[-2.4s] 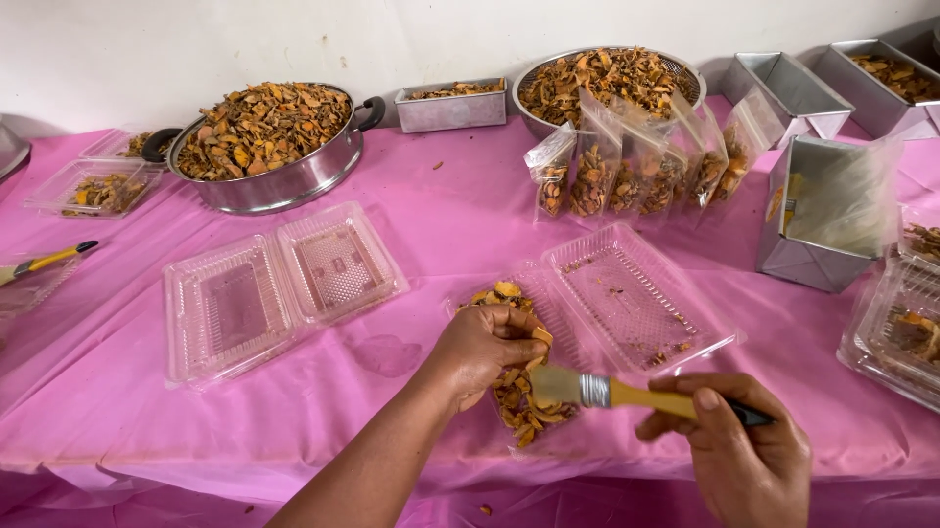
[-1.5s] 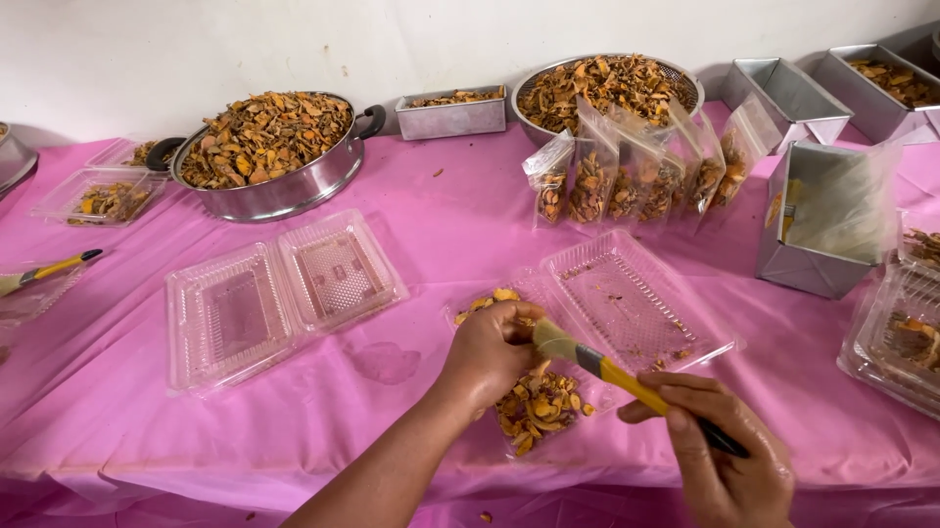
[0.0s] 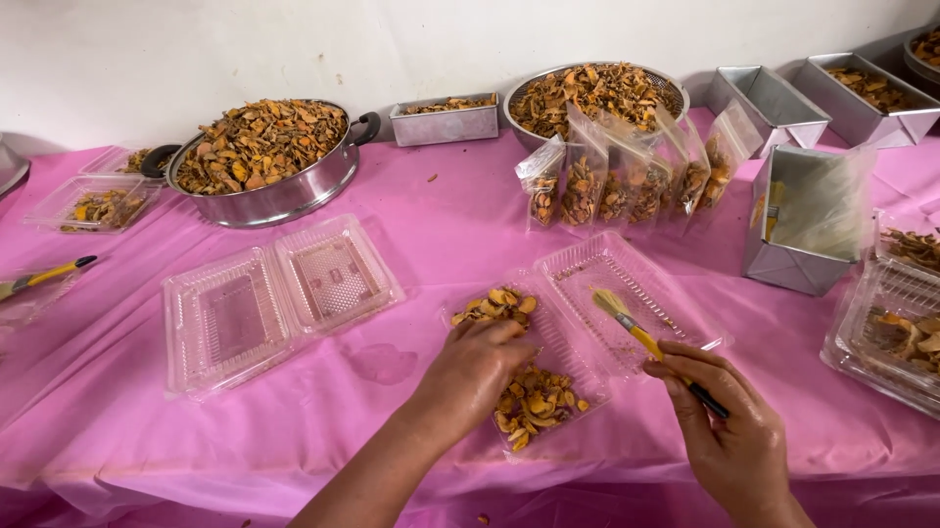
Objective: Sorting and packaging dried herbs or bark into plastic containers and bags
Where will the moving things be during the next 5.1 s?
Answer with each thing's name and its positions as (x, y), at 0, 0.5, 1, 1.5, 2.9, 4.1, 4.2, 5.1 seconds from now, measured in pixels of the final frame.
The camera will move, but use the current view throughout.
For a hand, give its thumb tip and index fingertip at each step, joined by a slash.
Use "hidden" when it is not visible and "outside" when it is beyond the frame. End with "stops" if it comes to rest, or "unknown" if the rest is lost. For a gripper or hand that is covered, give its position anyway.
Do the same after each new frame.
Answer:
yellow-handled paintbrush: (655, 349) (653, 365) (660, 367) (666, 381) (632, 372) (644, 365) (613, 382) (687, 364)
left hand: (511, 366)/(541, 348) (529, 403)/(531, 407) (487, 383)/(512, 392) (510, 364)/(526, 372) (524, 352)/(528, 334) (528, 353)/(531, 340) (515, 350)/(531, 329) (524, 315)/(530, 311)
right hand: (670, 381)/(654, 364) (674, 392)/(665, 381) (687, 400)/(673, 384) (697, 409)/(685, 391) (695, 377)/(671, 366) (689, 385)/(668, 367) (660, 401)/(634, 385) (729, 371)/(710, 357)

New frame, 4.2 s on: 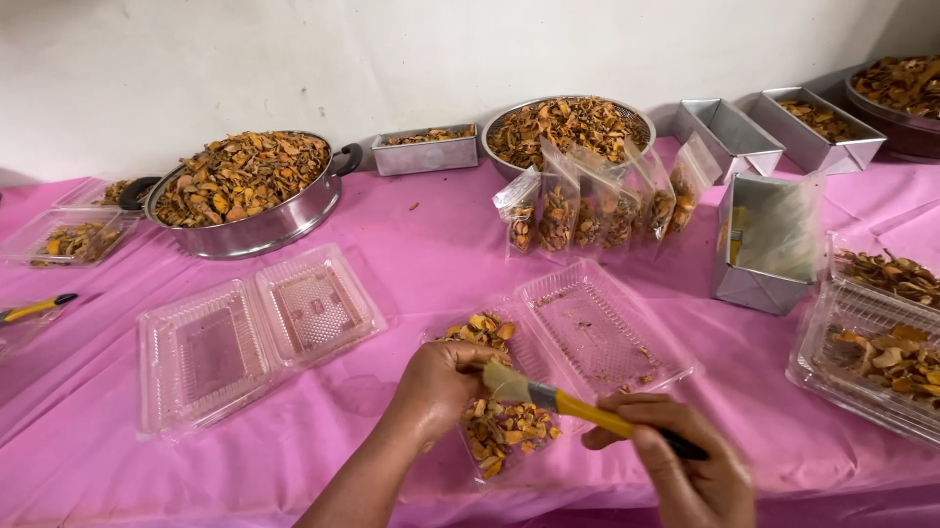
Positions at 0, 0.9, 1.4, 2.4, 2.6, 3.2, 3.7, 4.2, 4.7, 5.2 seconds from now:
yellow-handled paintbrush: (590, 414) (661, 393) (652, 399) (649, 401) (638, 403) (605, 412) (628, 392) (617, 394) (618, 404) (643, 397)
pinch of dried bark chips: hidden hidden hidden hidden (512, 384) (501, 367) (516, 380) (513, 371) (501, 346) (500, 322)
left hand: (496, 381)/(512, 359) (505, 344)/(511, 341) (522, 422)/(528, 428) (519, 399)/(551, 395) (518, 386)/(529, 370) (503, 367)/(498, 349) (518, 378)/(517, 356) (509, 358)/(499, 342) (494, 344)/(490, 321) (484, 328)/(514, 308)
right hand: (635, 432)/(610, 415) (700, 399)/(682, 385) (696, 411)/(680, 404) (692, 409)/(672, 401) (685, 424)/(671, 400) (649, 418)/(630, 411) (669, 404)/(650, 388) (666, 419)/(649, 395) (653, 409)/(631, 399) (682, 404)/(662, 396)

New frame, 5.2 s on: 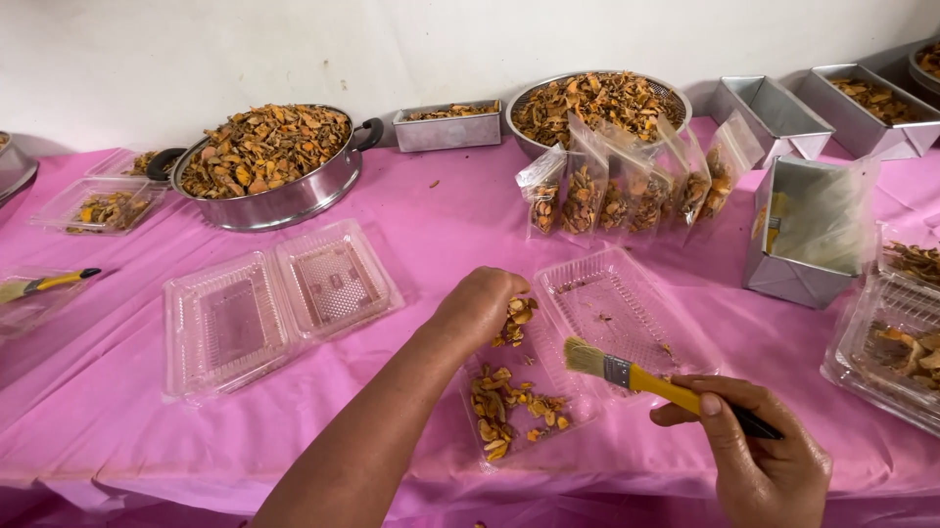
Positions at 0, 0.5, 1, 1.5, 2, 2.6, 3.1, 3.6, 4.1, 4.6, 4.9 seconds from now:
yellow-handled paintbrush: (665, 389) (661, 398) (658, 404) (655, 409) (616, 421) (666, 398) (644, 386) (651, 396) (674, 396) (689, 403) (690, 405)
pinch of dried bark chips: hidden hidden hidden hidden hidden (523, 368) (528, 344) (522, 333) hidden hidden hidden
left hand: (502, 311)/(533, 291) (496, 288)/(522, 270) (474, 407)/(503, 405) (489, 405)/(496, 414) (511, 381)/(540, 384) (525, 366)/(525, 356) (533, 345)/(534, 335) (521, 338)/(522, 324) (470, 305)/(497, 318) (512, 435)/(528, 421) (518, 427)/(515, 433)
right hand: (708, 398)/(686, 389) (702, 407)/(684, 394) (701, 413)/(679, 402) (698, 419)/(677, 410) (660, 436)/(636, 420) (721, 411)/(699, 392) (709, 405)/(686, 388) (708, 398)/(685, 388) (727, 401)/(706, 392) (749, 410)/(727, 402) (751, 415)/(731, 399)

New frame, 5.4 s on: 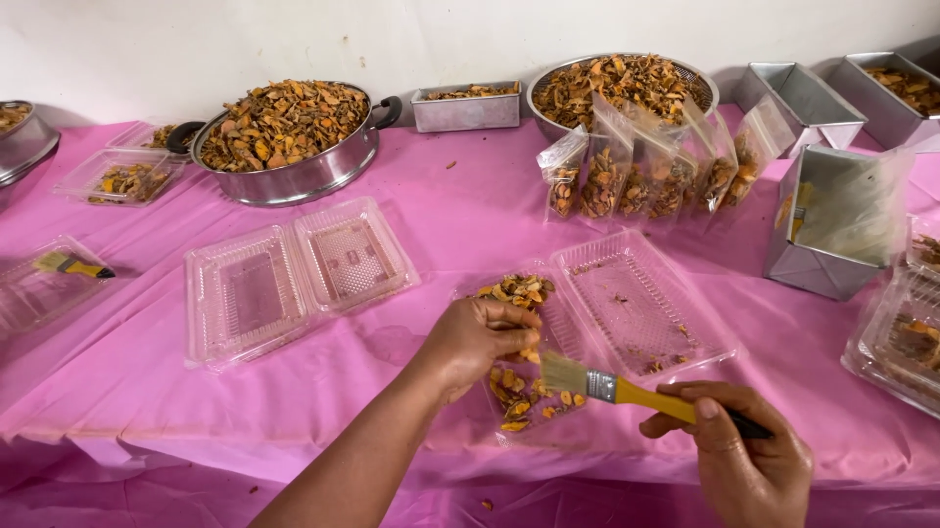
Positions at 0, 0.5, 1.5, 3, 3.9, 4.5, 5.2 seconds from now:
yellow-handled paintbrush: (652, 399) (673, 377) (697, 385) (684, 379) (698, 387) (653, 392) (673, 378)
pinch of dried bark chips: (529, 346) (528, 286) hidden hidden hidden hidden hidden
pinch of dried bark chips: hidden hidden hidden hidden hidden (543, 332) (514, 265)
left hand: (538, 340)/(542, 327) (531, 286)/(528, 268) (516, 368)/(515, 373) (499, 282)/(526, 279) (537, 402)/(534, 398) (547, 329)/(549, 316) (505, 259)/(524, 256)
right hand: (702, 406)/(679, 390) (723, 388)/(708, 376) (755, 399)/(730, 381) (730, 384)/(713, 378) (748, 392)/(724, 382) (700, 389)/(674, 381) (716, 383)/(701, 373)

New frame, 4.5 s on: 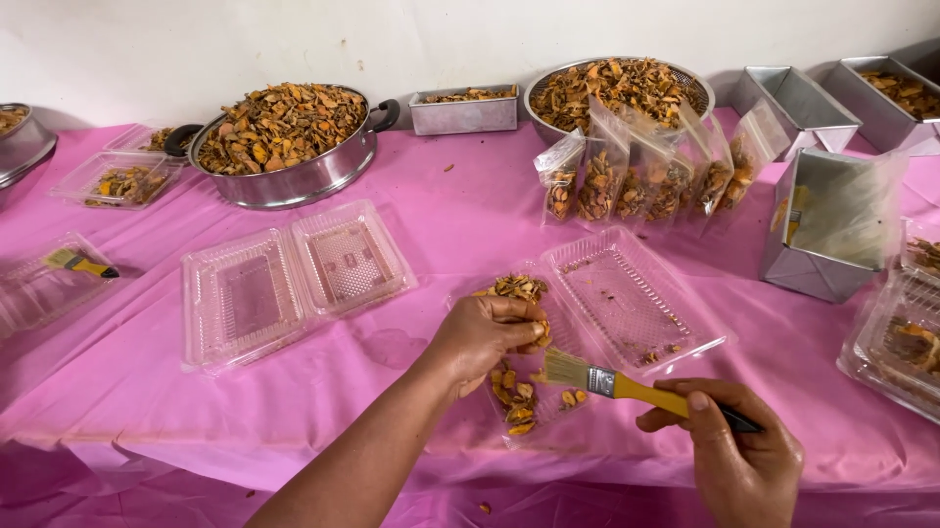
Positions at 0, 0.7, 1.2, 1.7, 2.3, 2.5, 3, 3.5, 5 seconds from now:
yellow-handled paintbrush: (649, 395) (669, 381) (682, 393) (688, 398) (640, 408) (650, 379) (686, 379) (748, 437) (722, 433)
pinch of dried bark chips: (539, 334) (511, 268) hidden hidden hidden hidden hidden hidden hidden
pinch of dried bark chips: hidden hidden hidden hidden (524, 340) (529, 342) (507, 269) hidden hidden
left hand: (543, 331)/(545, 319) (502, 262)/(520, 258) (505, 383)/(513, 388) (499, 390)/(512, 399) (531, 340)/(530, 325) (536, 342)/(537, 327) (502, 266)/(514, 254) outside (527, 485)/(521, 476)
right hand: (695, 392)/(670, 384) (712, 386)/(697, 376) (736, 403)/(711, 389) (745, 412)/(723, 400) (694, 416)/(667, 404) (703, 387)/(680, 375) (742, 388)/(717, 377) (819, 459)/(793, 447) (780, 450)/(758, 429)

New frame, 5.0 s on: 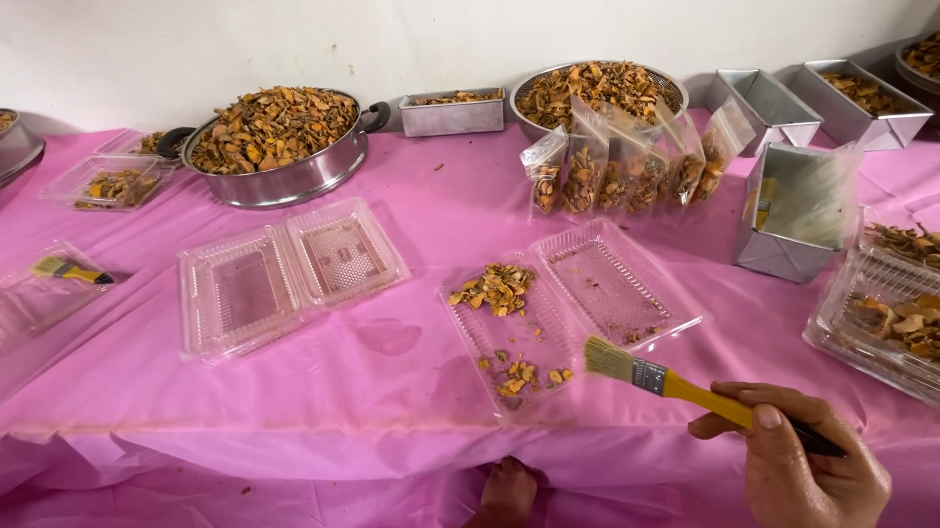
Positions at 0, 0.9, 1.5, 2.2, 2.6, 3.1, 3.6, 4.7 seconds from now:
yellow-handled paintbrush: (705, 397) (644, 410) (678, 339) (685, 355) (682, 360) (641, 352) (647, 340) (689, 353)
single dried bark chip: hidden (513, 413) (504, 274) hidden hidden hidden hidden hidden
pinch of dried bark chips: hidden hidden hidden hidden hidden (524, 352) (528, 331) hidden
left hand: (523, 479)/(517, 471) (518, 407)/(520, 401) (503, 272)/(512, 274) (524, 391)/(557, 378) (526, 381)/(518, 376) (535, 346)/(538, 339) (529, 328)/(533, 315) (557, 389)/(554, 397)
right hand: (757, 407)/(737, 392) (693, 417)/(662, 397) (730, 349)/(711, 335) (739, 365)/(724, 355) (735, 368)/(720, 357) (687, 363)/(674, 355) (695, 352)/(682, 342) (743, 362)/(726, 358)

